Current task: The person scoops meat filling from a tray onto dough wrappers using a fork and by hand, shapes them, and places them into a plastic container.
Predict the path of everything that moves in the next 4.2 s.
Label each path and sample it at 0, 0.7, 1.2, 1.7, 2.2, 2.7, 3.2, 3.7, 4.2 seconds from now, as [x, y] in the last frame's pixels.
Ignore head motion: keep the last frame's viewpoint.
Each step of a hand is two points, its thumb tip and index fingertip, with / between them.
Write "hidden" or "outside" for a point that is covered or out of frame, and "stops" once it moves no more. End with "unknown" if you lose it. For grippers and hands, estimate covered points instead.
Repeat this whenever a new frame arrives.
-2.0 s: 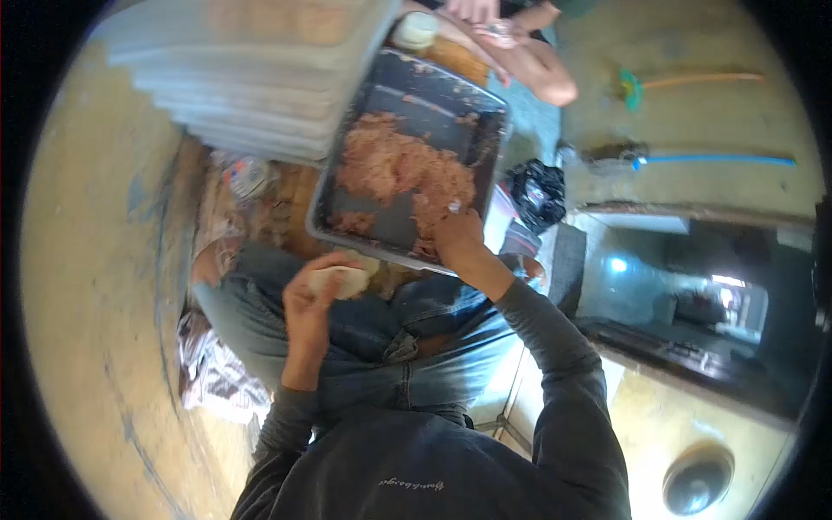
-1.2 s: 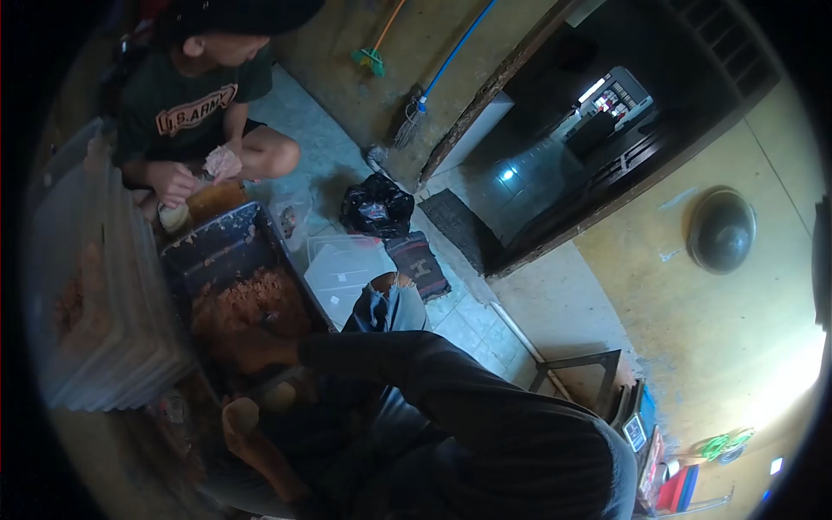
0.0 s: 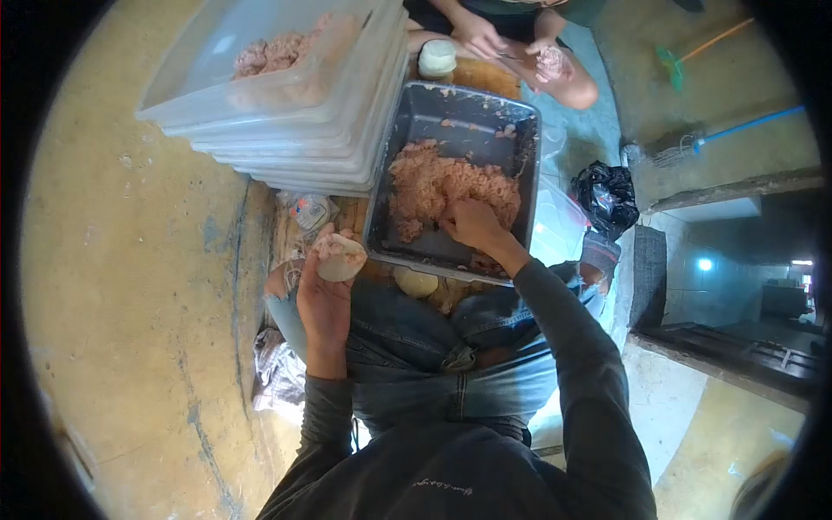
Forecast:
metal fork with dark handle: [459, 240] [446, 245] [500, 285] [504, 276] [508, 268] [469, 283] [470, 278] [460, 287] [453, 280]
round dough wrapper (dumpling): [339, 259] [404, 254] [448, 248] [438, 235] [432, 248] [419, 255] [417, 262] [416, 263] [411, 253]
left hand: [311, 253]/[329, 229] [375, 248]/[395, 224] [433, 246]/[450, 221] [426, 240]/[437, 221] [420, 235]/[435, 223] [411, 238]/[428, 228] [406, 242]/[421, 230] [402, 240]/[421, 236] [374, 231]/[410, 220]
right hand: [446, 220]/[454, 217] [467, 267]/[459, 259] [504, 314]/[501, 308] [482, 291]/[488, 273] [513, 293]/[514, 288] [468, 309]/[475, 298] [475, 300]/[480, 293] [469, 308]/[472, 297] [463, 282]/[467, 288]

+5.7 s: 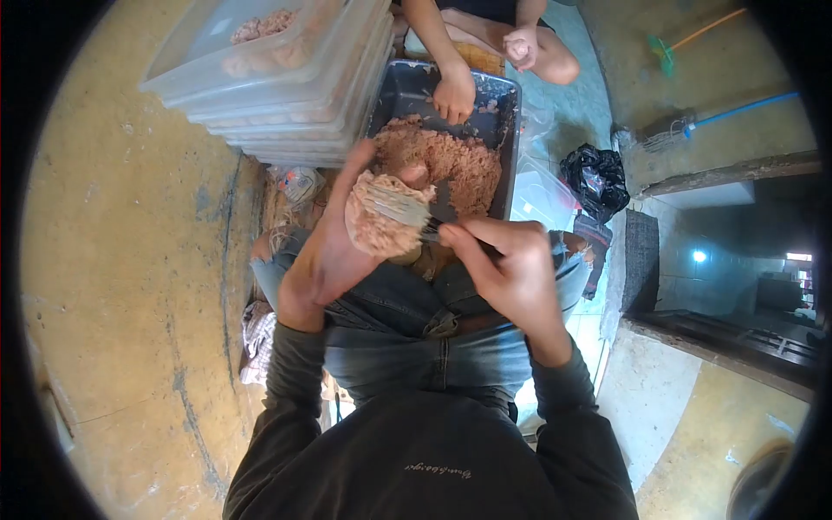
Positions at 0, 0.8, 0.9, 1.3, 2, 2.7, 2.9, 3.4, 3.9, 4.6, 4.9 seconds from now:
metal fork with dark handle: [429, 224] [500, 226] [498, 238] [477, 242] [460, 250] [453, 251] [447, 270] [443, 268] [432, 253] [443, 247] [450, 250]
round dough wrapper (dumpling): [386, 216] [436, 227] [428, 222] [415, 216] [406, 225] [415, 231] [400, 250] [385, 241] [398, 235] [425, 237] [413, 236]
left hand: [290, 238]/[390, 150] [428, 220]/[442, 206] [427, 223]/[437, 204] [425, 205]/[414, 171] [452, 263]/[439, 235] [468, 268]/[444, 227] [424, 297]/[456, 221] [435, 274]/[420, 199] [425, 253]/[409, 239] [445, 250]/[433, 236] [443, 252]/[445, 211]
right hand: [451, 231]/[456, 237] [511, 241]/[509, 246] [505, 247]/[504, 251] [493, 248]/[484, 260] [476, 263]/[478, 267] [457, 271]/[460, 270] [459, 280]/[459, 283] [452, 280]/[453, 282] [445, 263]/[451, 263] [460, 259]/[478, 269] [464, 265]/[480, 268]

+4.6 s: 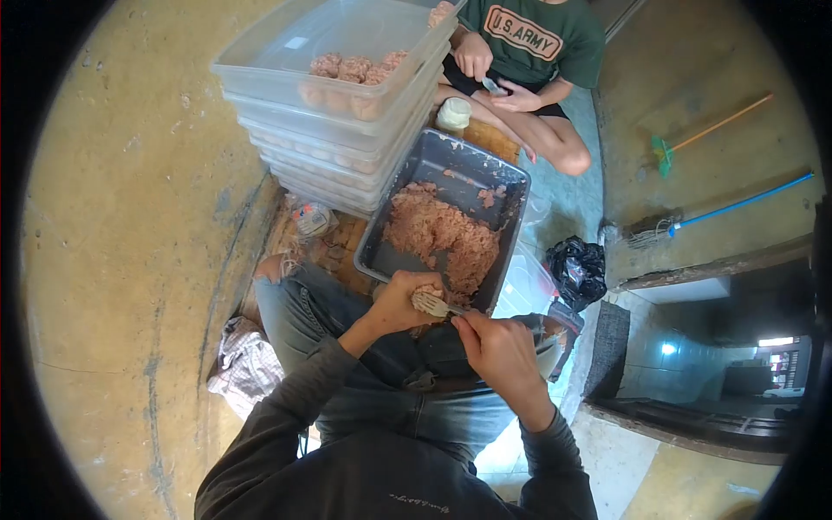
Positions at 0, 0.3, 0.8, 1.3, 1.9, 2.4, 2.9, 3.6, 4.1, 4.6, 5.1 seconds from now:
metal fork with dark handle: [450, 309] [455, 313] [474, 326] [472, 329] [470, 328] [482, 332] [477, 342] [470, 346] [468, 331] [464, 310] [461, 290]
round dough wrapper (dumpling): [428, 298] [420, 295] [435, 300] [426, 299] [430, 303] [441, 310] [442, 315] [440, 315] [430, 310] [336, 273] [371, 264]
left hand: [443, 313]/[435, 298] [444, 314]/[452, 280] [452, 327]/[462, 294] [446, 317]/[437, 304] [451, 327]/[442, 309] [462, 328]/[461, 306] [461, 342]/[462, 318] [456, 349]/[450, 329] [456, 331]/[445, 314] [361, 266]/[363, 265] [398, 279]/[392, 254]
right hand: [463, 322]/[475, 333] [465, 327]/[477, 332] [484, 338]/[491, 339] [478, 339]/[490, 353] [484, 333]/[494, 346] [497, 342]/[499, 348] [491, 355]/[496, 362] [484, 355]/[500, 365] [478, 343]/[487, 354] [443, 213]/[446, 216] [476, 299]/[477, 299]

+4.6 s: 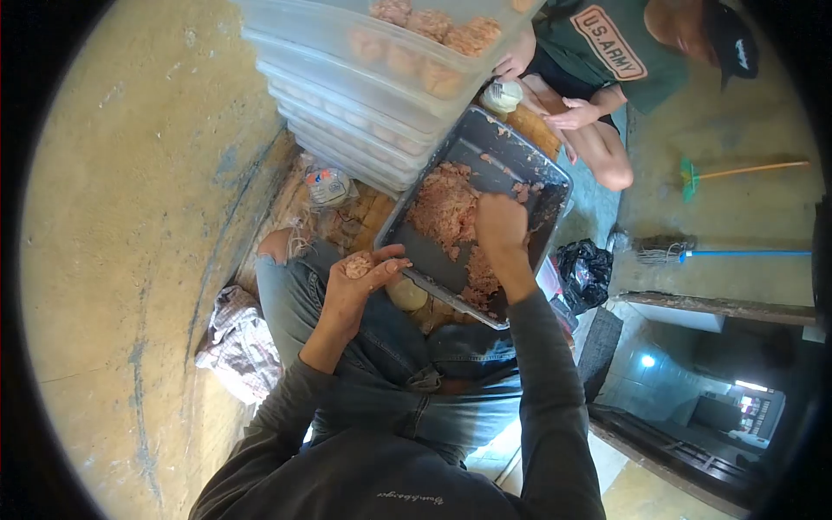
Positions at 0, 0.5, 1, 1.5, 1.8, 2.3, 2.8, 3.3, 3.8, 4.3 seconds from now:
metal fork with dark handle: [501, 334] [500, 311] [543, 342] [499, 352] [500, 359] [513, 325] [488, 264] [487, 344] [494, 365] [563, 348]
round dough wrapper (dumpling): [358, 266] [405, 268] [445, 277] [418, 299] [452, 328] [396, 320] [401, 317] [434, 322] [447, 332] [453, 295]
left hand: [390, 265]/[390, 259] [434, 289]/[431, 260] [485, 299]/[463, 288] [446, 315]/[435, 305] [471, 352]/[463, 335] [425, 343]/[419, 339] [425, 334]/[417, 328] [463, 347]/[455, 328] [471, 357]/[463, 341] [461, 333]/[481, 246]
right hand: [481, 207]/[482, 210] [514, 324]/[514, 323] [554, 355]/[554, 355] [509, 361]/[509, 364] [509, 369]/[510, 369] [522, 330]/[526, 335] [486, 259]/[501, 267] [503, 352]/[507, 348] [511, 378]/[520, 374] [569, 368]/[556, 373]

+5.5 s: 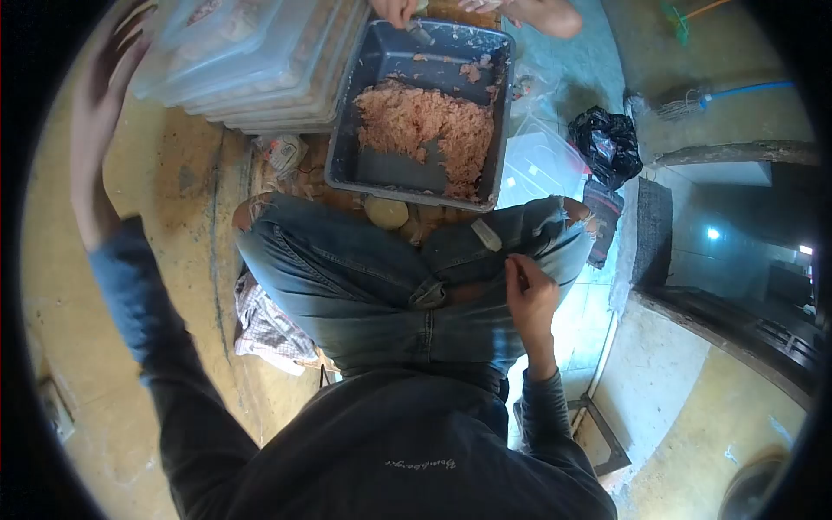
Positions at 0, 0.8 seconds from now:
metal fork with dark handle: [502, 252] [455, 251]
left hand: [138, 42]/[144, 6] [378, 229]/[390, 229]
right hand: [512, 261]/[513, 259] [460, 259]/[464, 261]

